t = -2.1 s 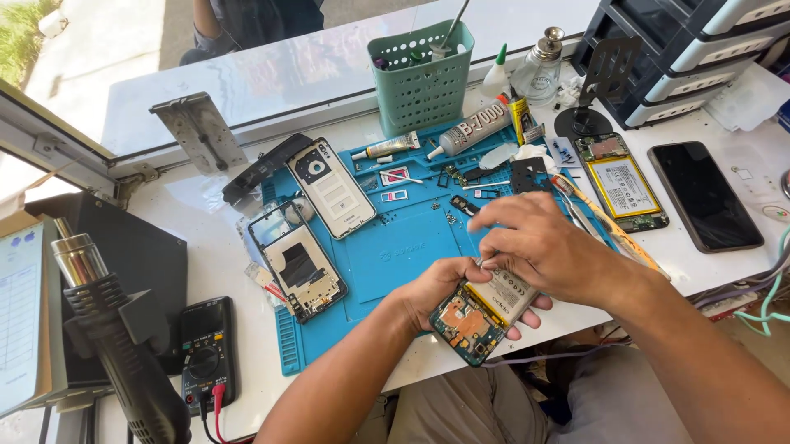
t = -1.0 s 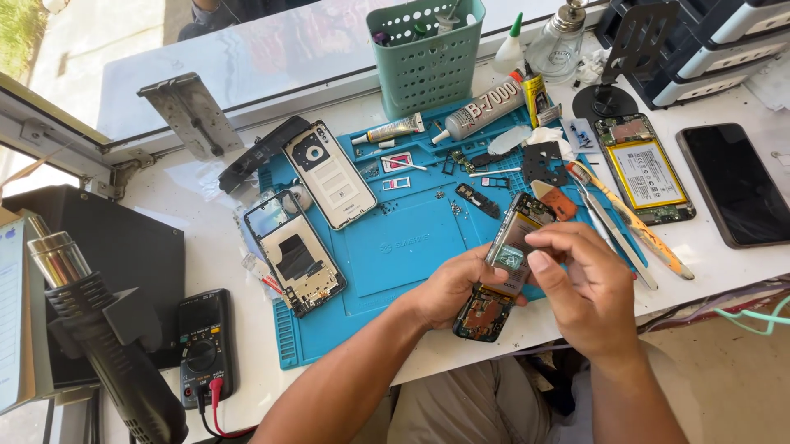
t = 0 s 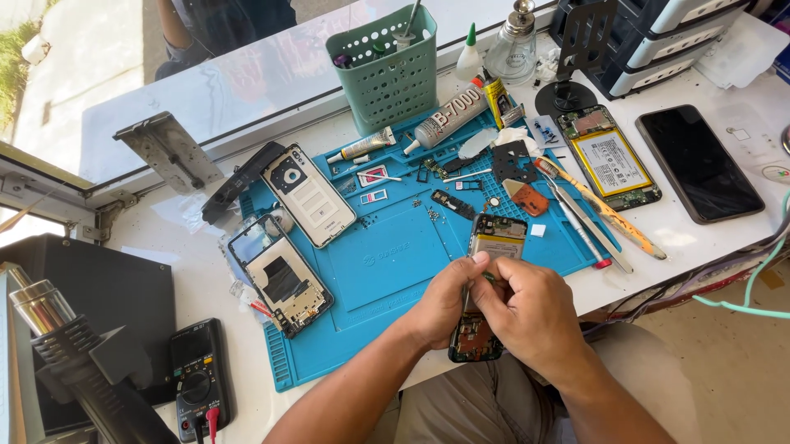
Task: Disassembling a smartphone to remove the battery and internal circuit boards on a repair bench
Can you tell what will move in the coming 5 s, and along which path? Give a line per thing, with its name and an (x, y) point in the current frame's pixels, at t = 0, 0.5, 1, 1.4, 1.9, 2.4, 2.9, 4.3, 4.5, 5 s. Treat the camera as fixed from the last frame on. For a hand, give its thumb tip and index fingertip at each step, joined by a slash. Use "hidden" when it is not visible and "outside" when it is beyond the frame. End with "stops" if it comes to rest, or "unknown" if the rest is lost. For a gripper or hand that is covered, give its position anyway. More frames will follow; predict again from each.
phone chassis with circuit board: (488, 289) (497, 298) (493, 296) (475, 277) (470, 275) (461, 269) (454, 260) (492, 326) (496, 329) (484, 243)
silver phone battery with yellow edges: (495, 261) (500, 270) (502, 282) (539, 262) (534, 260) (562, 268) (632, 227) (564, 240) stops
left hand: (483, 255)/(515, 273) (482, 242)/(517, 270) (472, 247)/(517, 263) (445, 233)/(491, 241) (438, 228)/(482, 230) (428, 217)/(494, 224) (417, 218)/(473, 210) (473, 254)/(542, 330) (449, 241)/(541, 316) (495, 282)/(503, 232)
right hand: (474, 277)/(501, 298) (478, 270)/(507, 304) (493, 284)/(510, 308) (568, 258)/(581, 278) (560, 255)/(581, 272) (595, 256)/(611, 271) (672, 217)/(686, 229) (506, 292)/(497, 244) (525, 283)/(519, 266) (538, 243)/(546, 238)

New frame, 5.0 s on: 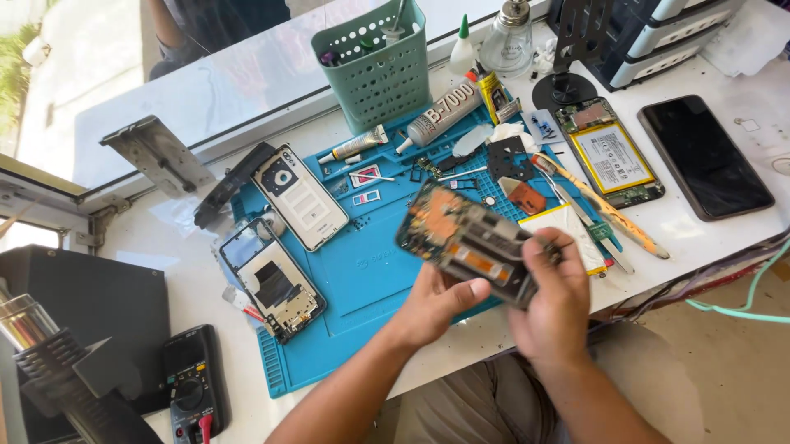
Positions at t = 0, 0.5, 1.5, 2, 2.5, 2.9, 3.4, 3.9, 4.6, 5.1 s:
phone chassis with circuit board: (475, 244) (433, 250) (465, 290) (465, 293) (453, 268) (444, 265) (437, 258) (439, 253) (447, 238) (448, 239)
left hand: (485, 285)/(495, 233) (433, 270)/(452, 202) (474, 293)/(502, 266) (474, 296)/(498, 282) (441, 267)/(475, 259) (409, 224)/(469, 218) (398, 222)/(462, 226) (405, 226)/(469, 231) (423, 221)/(472, 222) (411, 226)/(474, 216)
right hand: (532, 244)/(540, 238) (470, 267)/(486, 239) (489, 271)/(497, 229) (492, 283)/(497, 242) (454, 315)/(450, 292) (429, 337)/(445, 298) (430, 338)/(447, 290) (439, 328)/(445, 289) (468, 303)/(460, 272) (461, 304)/(461, 269)

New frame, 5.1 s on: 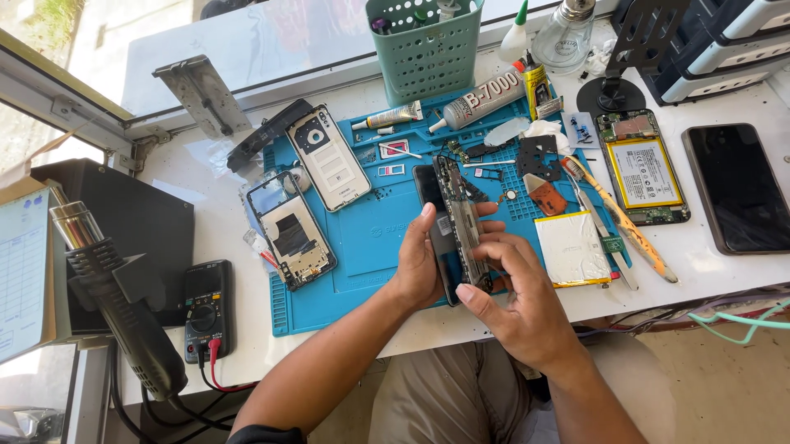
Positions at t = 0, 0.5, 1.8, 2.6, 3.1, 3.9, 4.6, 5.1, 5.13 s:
phone chassis with circuit board: (463, 224) (466, 226) (490, 202) (539, 191) (536, 198) (553, 198) (521, 201) (290, 239) (287, 241)
phone display panel with orange ribbon cable: (437, 234) (437, 233) (456, 237) (459, 239) (464, 244) (458, 236) (471, 246) (475, 238) (476, 236)
left hand: (430, 206)/(492, 208) (447, 219)/(490, 202) (455, 219)/(491, 211) (453, 224)/(490, 199) (460, 227)/(498, 217) (456, 221)/(499, 218) (468, 232)/(507, 237) (473, 225)/(504, 215) (475, 224)/(507, 214)
right hand: (463, 287)/(470, 255) (467, 292)/(493, 236) (504, 275)/(529, 219) (585, 256)/(554, 214) (600, 245)/(541, 195) (613, 248)/(566, 191) (539, 268)/(512, 190) (291, 270)/(294, 244) (285, 273)/(289, 246)

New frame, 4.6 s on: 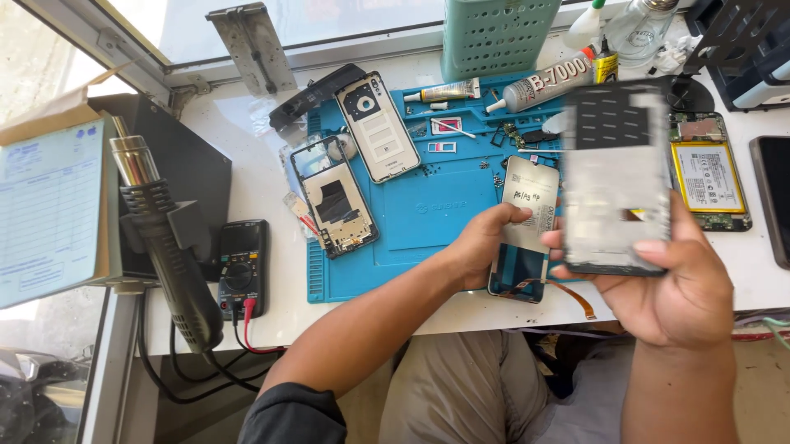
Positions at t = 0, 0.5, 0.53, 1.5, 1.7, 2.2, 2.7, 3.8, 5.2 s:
phone chassis with circuit board: (616, 180) (350, 199) (346, 202) stops
phone display panel with orange ribbon cable: (523, 229) (523, 222) (524, 222) (521, 225) (526, 226) (517, 194) (510, 206) (527, 231) (509, 209)
translucent blue protective film: (518, 270) (519, 260) (520, 261) (517, 264) (518, 267) (520, 260) (522, 251) hidden (517, 254)
left hand: (524, 214)/(562, 224) (525, 209)/(557, 202) (527, 208)/(559, 201) (523, 200)/(559, 200) (527, 203)/(562, 198) (509, 188)/(554, 172) (510, 213)/(542, 162) (542, 254)/(565, 195) (516, 223)/(530, 167)
right hand: (639, 249)/(607, 168) (350, 230)/(351, 206) (344, 233)/(345, 207) (327, 266)/(363, 206) (335, 260)/(367, 210) (460, 283)/(456, 226) (555, 224)/(552, 223) (560, 238)/(548, 238) (544, 242)/(540, 226)

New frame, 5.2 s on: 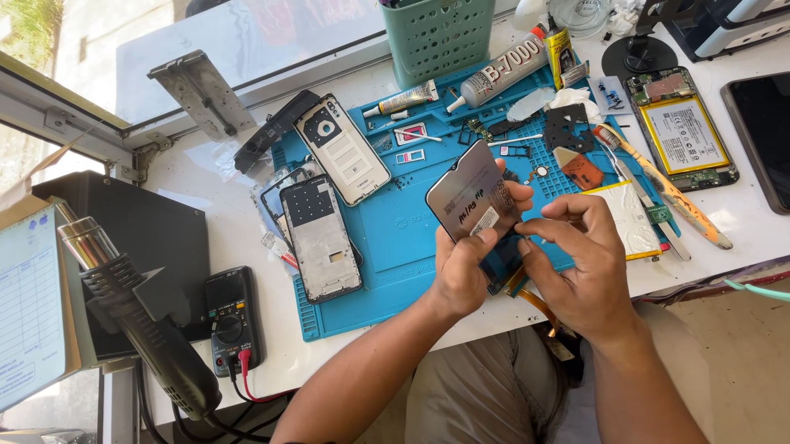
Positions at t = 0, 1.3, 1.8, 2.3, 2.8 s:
translucent blue protective film: (502, 260) (514, 269) (515, 269) (515, 270) (535, 245)
left hand: (492, 231)/(498, 167) (494, 213)/(524, 169) (492, 213)/(526, 171) stops
right hand: (527, 242)/(521, 225) (546, 260)/(544, 255) (545, 258)/(542, 256) (545, 256)/(543, 252) (576, 237)/(577, 233)

